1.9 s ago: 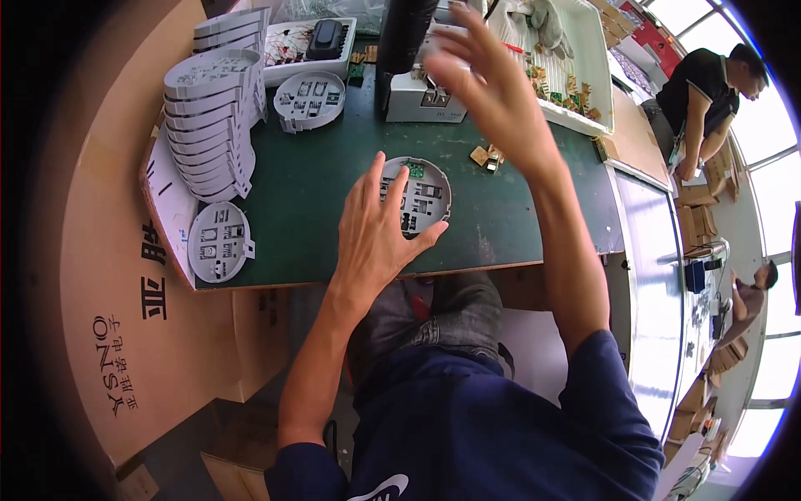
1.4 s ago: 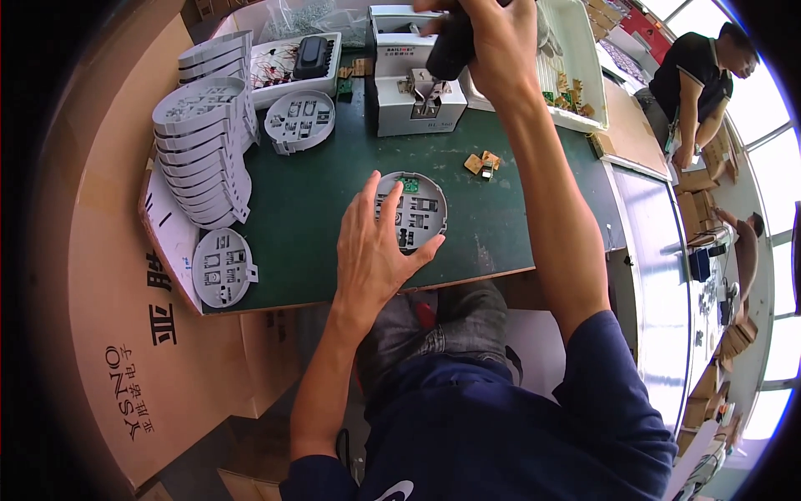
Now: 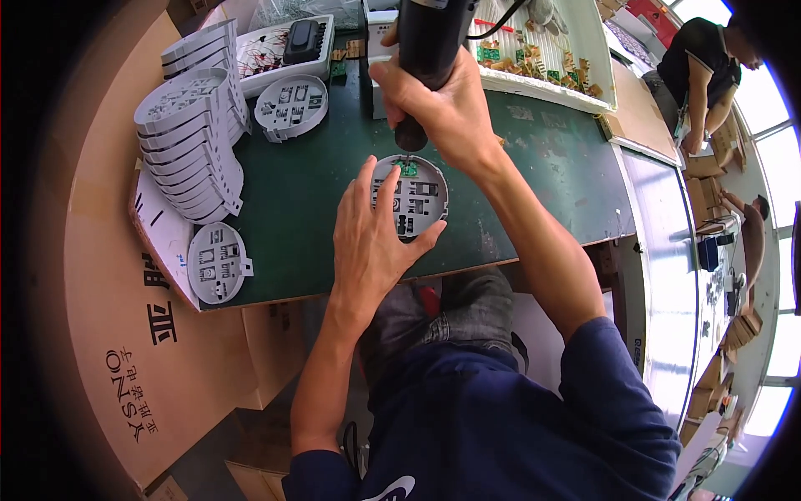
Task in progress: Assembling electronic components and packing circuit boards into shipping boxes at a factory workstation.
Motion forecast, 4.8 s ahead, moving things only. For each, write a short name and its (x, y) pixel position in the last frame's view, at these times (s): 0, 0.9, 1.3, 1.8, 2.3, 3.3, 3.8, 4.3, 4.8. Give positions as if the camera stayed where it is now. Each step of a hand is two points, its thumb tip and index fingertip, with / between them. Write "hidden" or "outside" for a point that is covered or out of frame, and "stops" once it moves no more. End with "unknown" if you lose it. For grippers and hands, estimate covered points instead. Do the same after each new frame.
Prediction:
round gray plastic housing: (408, 195) (400, 194) (375, 209) (507, 172) (544, 182) stops
round gray plastic housing: (217, 263) (217, 263) (217, 263) (217, 263) (214, 260) (401, 188) (390, 189) stops
black electric screwdriver: (429, 50) outside outside stops
small green and tan circuit board: (495, 141) (495, 141) (495, 141) (495, 141) (495, 141) (493, 127) (483, 180) (462, 210) (473, 202)
left hand: (433, 222)/(392, 170) (405, 215)/(374, 153) (408, 251)/(310, 163) (343, 260)/(299, 212) (232, 291)/(221, 281) (409, 223)/(397, 190) (468, 184)/(470, 171) (449, 202)/(449, 202) (456, 214)/(454, 194)
right hand: (372, 75)/(377, 49) (347, 16)/outside (417, 94)/(399, 67) (477, 215)/(509, 130) (541, 171)/(555, 125) (493, 134)/(487, 118) (490, 184)/(474, 155) (476, 222)/(464, 186) (476, 216)/(466, 186)

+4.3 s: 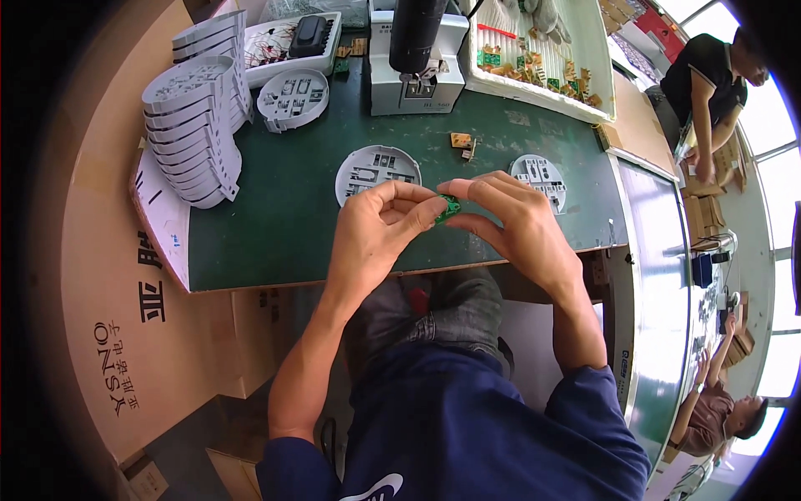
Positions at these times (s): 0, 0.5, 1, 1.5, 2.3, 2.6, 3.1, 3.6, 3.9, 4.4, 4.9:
round gray plastic housing: (378, 182) (378, 182) (378, 182) (378, 182) (389, 191) stops
black electric screwdriver: (416, 31) (416, 31) (416, 31) (416, 31) (416, 31) (416, 31) (416, 31) (449, 5) (442, 9) (438, 37) (424, 40)
small green and tan circuit board: (447, 208) (458, 201) (459, 208) (453, 214) (388, 158) stops
left hand: (434, 199)/(435, 200) (440, 211)/(440, 192) (440, 216)/(439, 200) (429, 228)/(425, 210) (419, 220)/(369, 151) (418, 219)/(372, 156) stops
right hand: (461, 221)/(450, 184) (461, 215)/(453, 185) (455, 225)/(445, 194) (453, 228)/(438, 200) (400, 169)/(400, 150) (408, 175)/(402, 155) outside outside outside (382, 36)/(386, 15) (371, 42)/(377, 24)

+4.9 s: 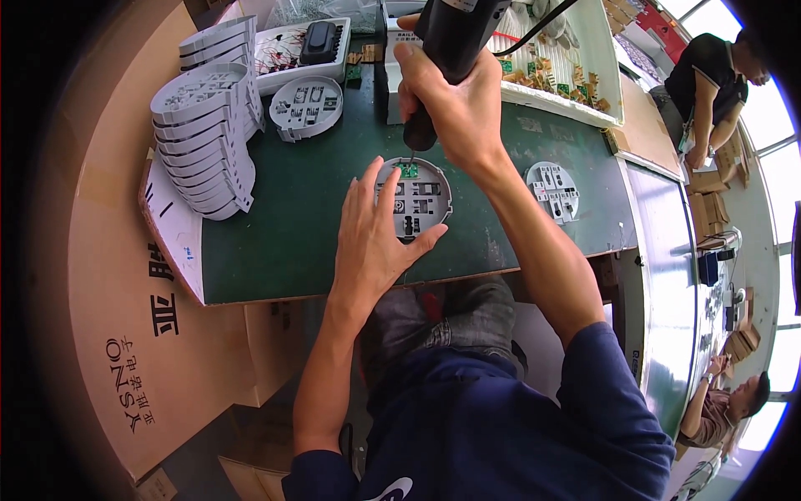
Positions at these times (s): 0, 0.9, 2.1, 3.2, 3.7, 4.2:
round gray plastic housing: (412, 198) (412, 198) (554, 179) stops
round gray plastic housing: (200, 90) (200, 90) (200, 90) (174, 57) (402, 199) (384, 200)
black electric screwdriver: (447, 50) (414, 50) outside stops
small green and tan circuit board: (486, 160) (486, 160) (486, 160) (486, 160) (486, 160) (451, 172)
right hand: (396, 51)/(399, 32) (355, 71)/(377, 61) (534, 224)/(556, 135) (481, 170)/(489, 143) (483, 172)/(484, 145) (451, 183)/(449, 159)

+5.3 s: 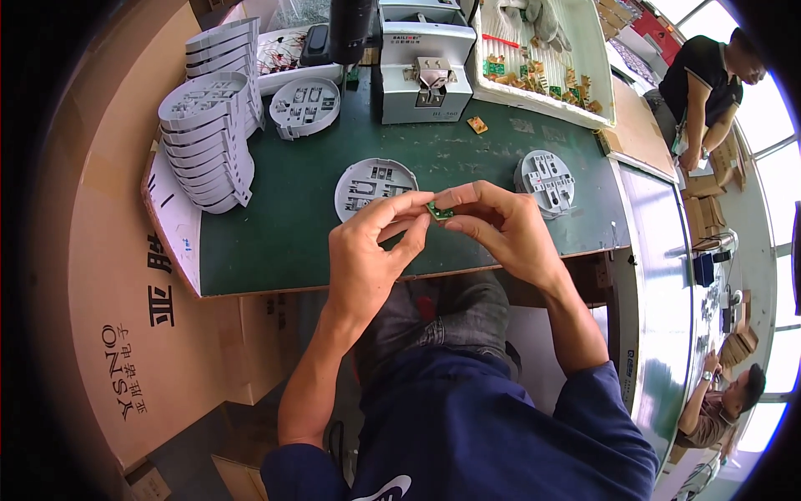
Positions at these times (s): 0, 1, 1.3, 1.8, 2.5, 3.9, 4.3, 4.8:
black electric screwdriver: (350, 29) (350, 29) (350, 29) (350, 29) (350, 29) (461, 4) (457, 27) (406, 51)
small green and tan circuit board: (439, 210) (452, 224) (442, 225) (384, 168) stops
left hand: (425, 220)/(424, 193) (426, 232)/(430, 215) (418, 237)/(413, 210) (409, 229)/(358, 165) (409, 226)/(375, 172) stops
right hand: (450, 230)/(446, 195) (457, 237)/(447, 210) (444, 231)/(432, 205) (394, 178)/(390, 153) (417, 182)/(400, 167) outside (412, 15)/outside (354, 67)/(356, 34)

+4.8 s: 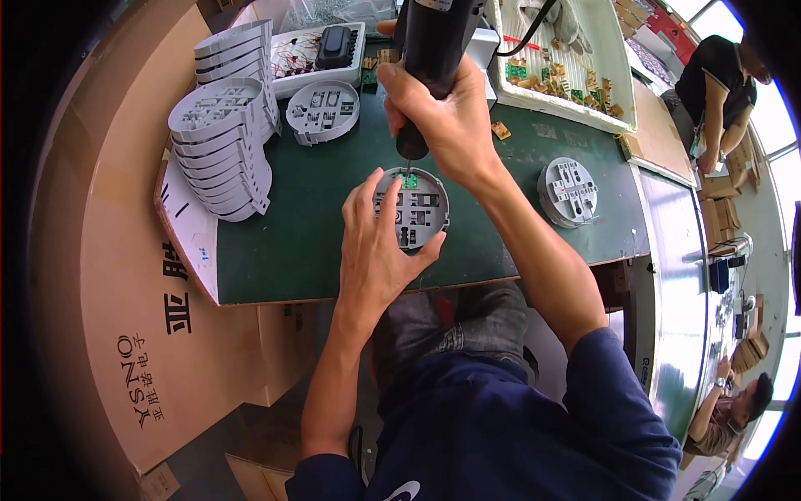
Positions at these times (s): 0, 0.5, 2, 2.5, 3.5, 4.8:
round gray plastic housing: hidden hidden (526, 199) (570, 183) (577, 183) (577, 183)
round gray plastic housing: (215, 106) (215, 106) (215, 106) (215, 106) (319, 177) (432, 197)
black electric screwdriver: (431, 56) (411, 75) outside stops
small green and tan circuit board: (501, 130) (501, 130) (501, 130) (501, 130) (496, 127) (460, 223)
right hand: (376, 74)/(376, 38) (362, 96)/(369, 76) (528, 237)/(511, 162) (544, 207)/(569, 140) (496, 143)/(500, 120) (464, 241)/(455, 206)

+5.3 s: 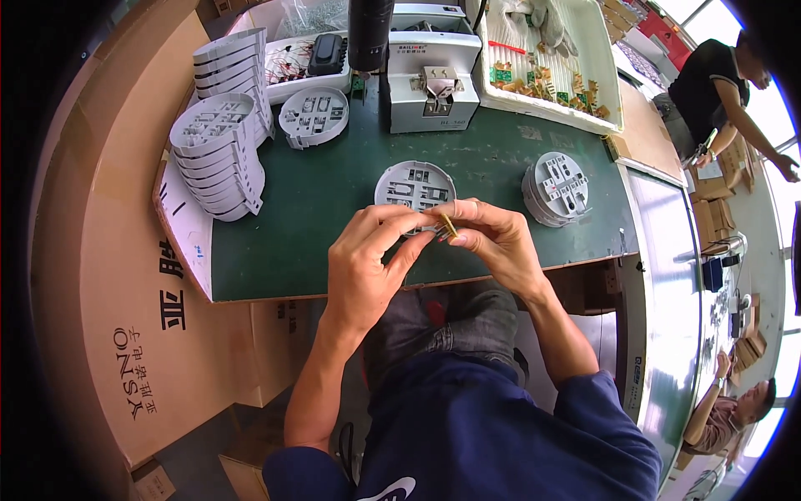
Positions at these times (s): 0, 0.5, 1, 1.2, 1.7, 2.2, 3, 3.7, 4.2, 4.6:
round gray plastic housing: (416, 197) (414, 199) (417, 199) (417, 200) (419, 199) (419, 200) (420, 202) (422, 201) (418, 202) (367, 219)
black electric screwdriver: (369, 33) (369, 33) (369, 33) (369, 33) (369, 33) (369, 33) (369, 33) (369, 33) (369, 33) (477, 49)
small green and tan circuit board: (447, 227) (443, 176) (422, 170) (419, 171) (420, 173) (420, 174) (423, 175) (422, 176) (419, 178) hidden
left hand: (422, 234)/(422, 219) (423, 233)/(399, 178) (440, 232)/(395, 168) (439, 231)/(398, 170) (438, 234)/(401, 174) unknown
right hand: (448, 239)/(435, 211) (445, 197)/(441, 170) (429, 181)/(429, 161) (434, 184)/(430, 160) (448, 182)/(428, 159) (444, 175)/(415, 170) (457, 188)/(431, 167) (465, 194)/(437, 174) outside outside

